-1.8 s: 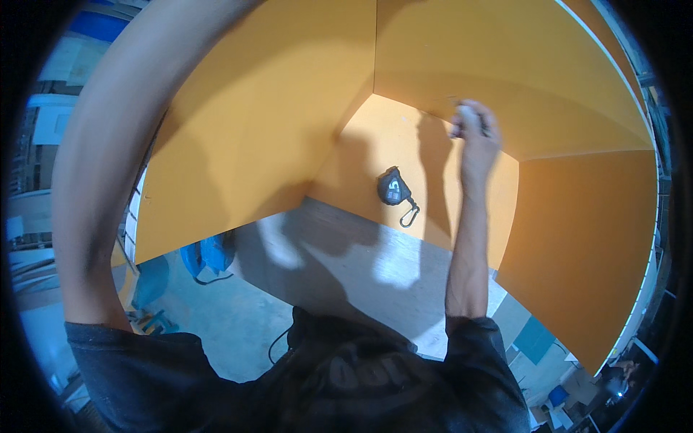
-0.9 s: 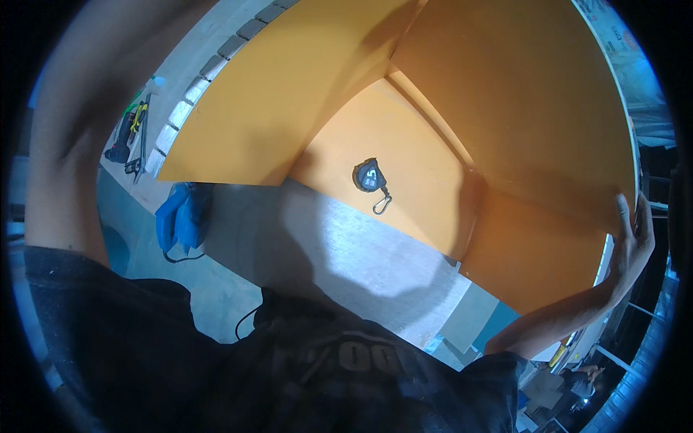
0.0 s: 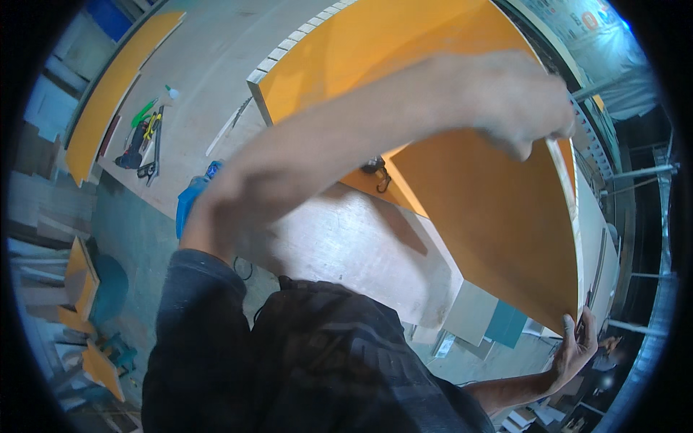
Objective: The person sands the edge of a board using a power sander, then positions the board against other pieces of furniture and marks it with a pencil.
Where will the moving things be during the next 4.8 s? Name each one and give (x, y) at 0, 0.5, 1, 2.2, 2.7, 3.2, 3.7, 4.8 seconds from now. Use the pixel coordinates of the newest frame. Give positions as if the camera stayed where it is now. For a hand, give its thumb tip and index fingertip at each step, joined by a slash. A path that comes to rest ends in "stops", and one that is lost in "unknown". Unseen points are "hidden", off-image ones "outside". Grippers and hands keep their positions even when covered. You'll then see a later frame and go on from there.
orange laminated board: (498, 222) (465, 300) (447, 281) (452, 292) (442, 276) (441, 286) (431, 287) (475, 301)
dark green pencil: hidden (544, 334) (538, 336) hidden hidden (531, 333) (525, 337) hidden
left hand: (521, 143)/(532, 131) (449, 261)/(465, 250) (394, 240)/(394, 208) (383, 244)/(386, 228) (350, 251)/(349, 222) (302, 249)/(302, 243) (297, 246)/(296, 241) (367, 252)/(360, 230)
right hand: (569, 319)/(579, 308) (525, 352)/(537, 344) (518, 354)/(529, 345) (527, 368)/(542, 360) (513, 338)/(536, 320) (505, 351)/(517, 345) (500, 356)/(512, 352) (522, 359)/(538, 344)

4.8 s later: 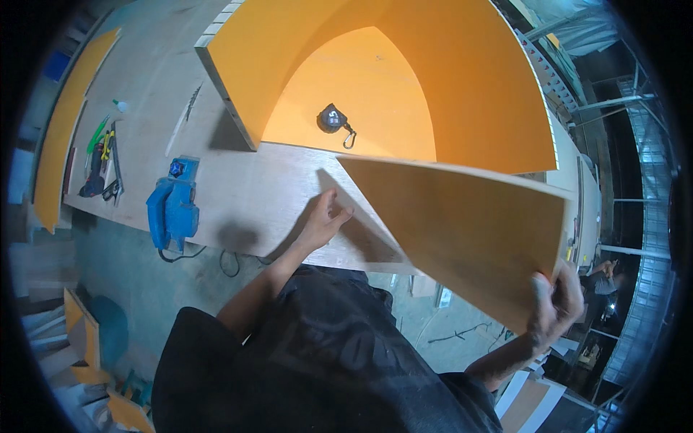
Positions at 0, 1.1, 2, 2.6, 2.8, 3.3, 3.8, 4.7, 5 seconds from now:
orange laminated board: (471, 229) (473, 302) (335, 252) stops
dark green pencil: hidden (428, 328) (427, 249) (420, 254) (415, 258) (411, 233) (417, 214) (420, 192) (419, 192)
left hand: (348, 209)/(335, 190) (519, 246)/(491, 220) (382, 194)/(353, 184) (374, 195)/(360, 182) (369, 200)/(360, 179) stops
right hand: (537, 275)/(548, 257) (428, 322)/(424, 316) (422, 243)/(421, 240) (416, 250)/(414, 247) (412, 254)/(409, 250) (409, 231)/(407, 228) (411, 209)/(406, 206) (409, 190)/(406, 189) (408, 190)/(405, 189)

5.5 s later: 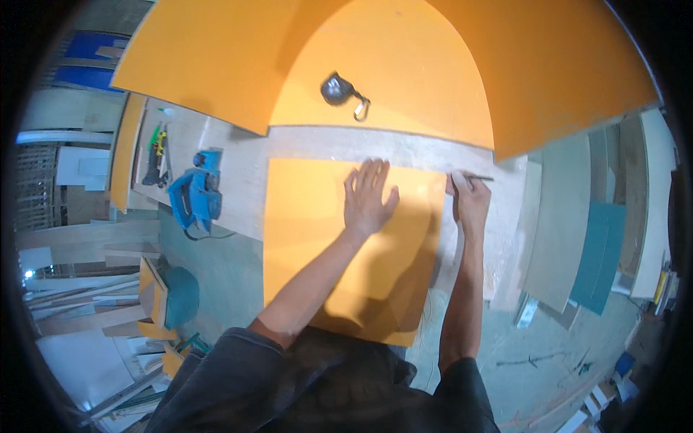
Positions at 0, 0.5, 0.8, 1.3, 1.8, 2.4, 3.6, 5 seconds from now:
dark green pencil: (474, 178) (474, 177) (473, 174) (472, 182) (473, 173) (469, 206) (448, 302) (420, 316)
left hand: (395, 190)/(386, 164) (395, 189)/(385, 162) (395, 188)/(385, 161) (394, 188)/(385, 161) (394, 187)/(385, 162) (395, 186)/(385, 161) (395, 182)/(384, 156) (362, 327)/(385, 311)
right hand: (458, 174)/(455, 174) (457, 172)/(454, 172) (456, 171)/(452, 171) (454, 178)/(451, 179) (456, 169)/(451, 170) (452, 201)/(447, 201) (433, 298)/(427, 301) (422, 323)/(411, 320)

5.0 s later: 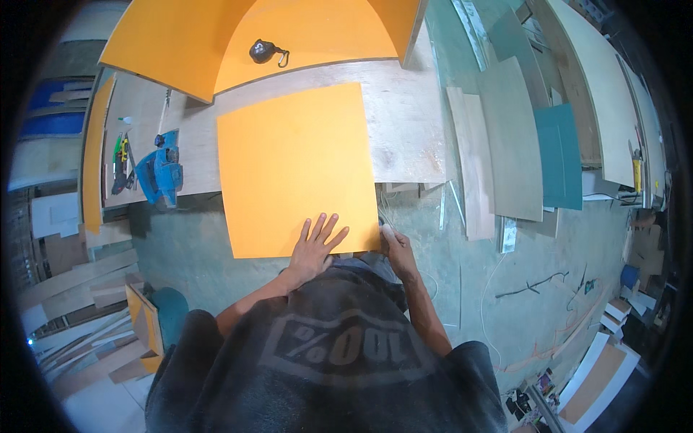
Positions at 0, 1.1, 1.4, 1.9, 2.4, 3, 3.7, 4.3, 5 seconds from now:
orange laminated board: (298, 173) (248, 69) (243, 84) (250, 93) (250, 98) (250, 98) (257, 90) (263, 85) (269, 85)
dark green pencil: (382, 223) (484, 131) (469, 15) (420, 3) (403, 2) (399, 8) (393, 99) (388, 138) (381, 172)
left hand: (329, 251)/(345, 224) (262, 3)/(206, 11) (263, 9)/(213, 13) (266, 35)/(223, 33) (260, 38)/(221, 37) (261, 39)/(221, 36) (268, 22)/(234, 16) (274, 5)/(245, 7) (277, 2)/(235, 13)
right hand: (386, 229)/(375, 232) (444, 112)/(448, 100) (425, 25)/(430, 17) (386, 14)/(390, 6) (372, 13)/(374, 5) (371, 17)/(376, 10) (370, 92)/(371, 86) (369, 131)/(368, 127) (367, 168)/(367, 166)

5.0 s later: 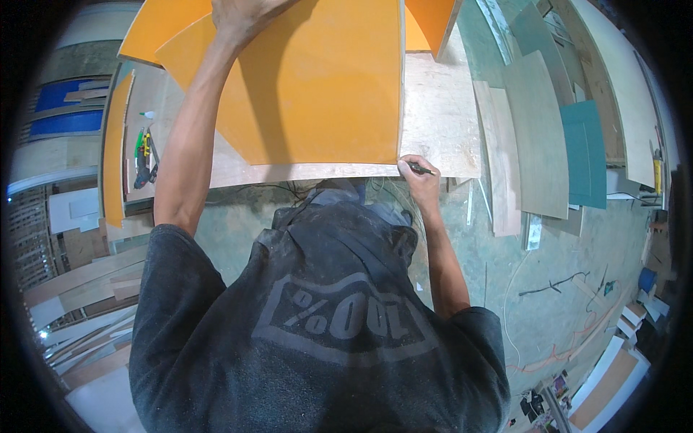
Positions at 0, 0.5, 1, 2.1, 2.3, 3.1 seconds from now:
orange laminated board: (303, 76) (298, 76) (295, 77) (253, 121) (248, 146) (220, 273)
dark green pencil: (417, 167) (414, 169) (425, 134) (483, 49) (465, 60) (397, 108)
left hand: outside/(264, 2) outside/(264, 4) outside/(271, 0) (292, 78)/(236, 70) (288, 118)/(223, 104) (173, 238)/(158, 250)
right hand: (402, 162)/(402, 160) (402, 165)/(402, 165) (407, 126)/(407, 125) (462, 56)/(459, 68) (430, 115)/(435, 131) (318, 240)/(309, 223)

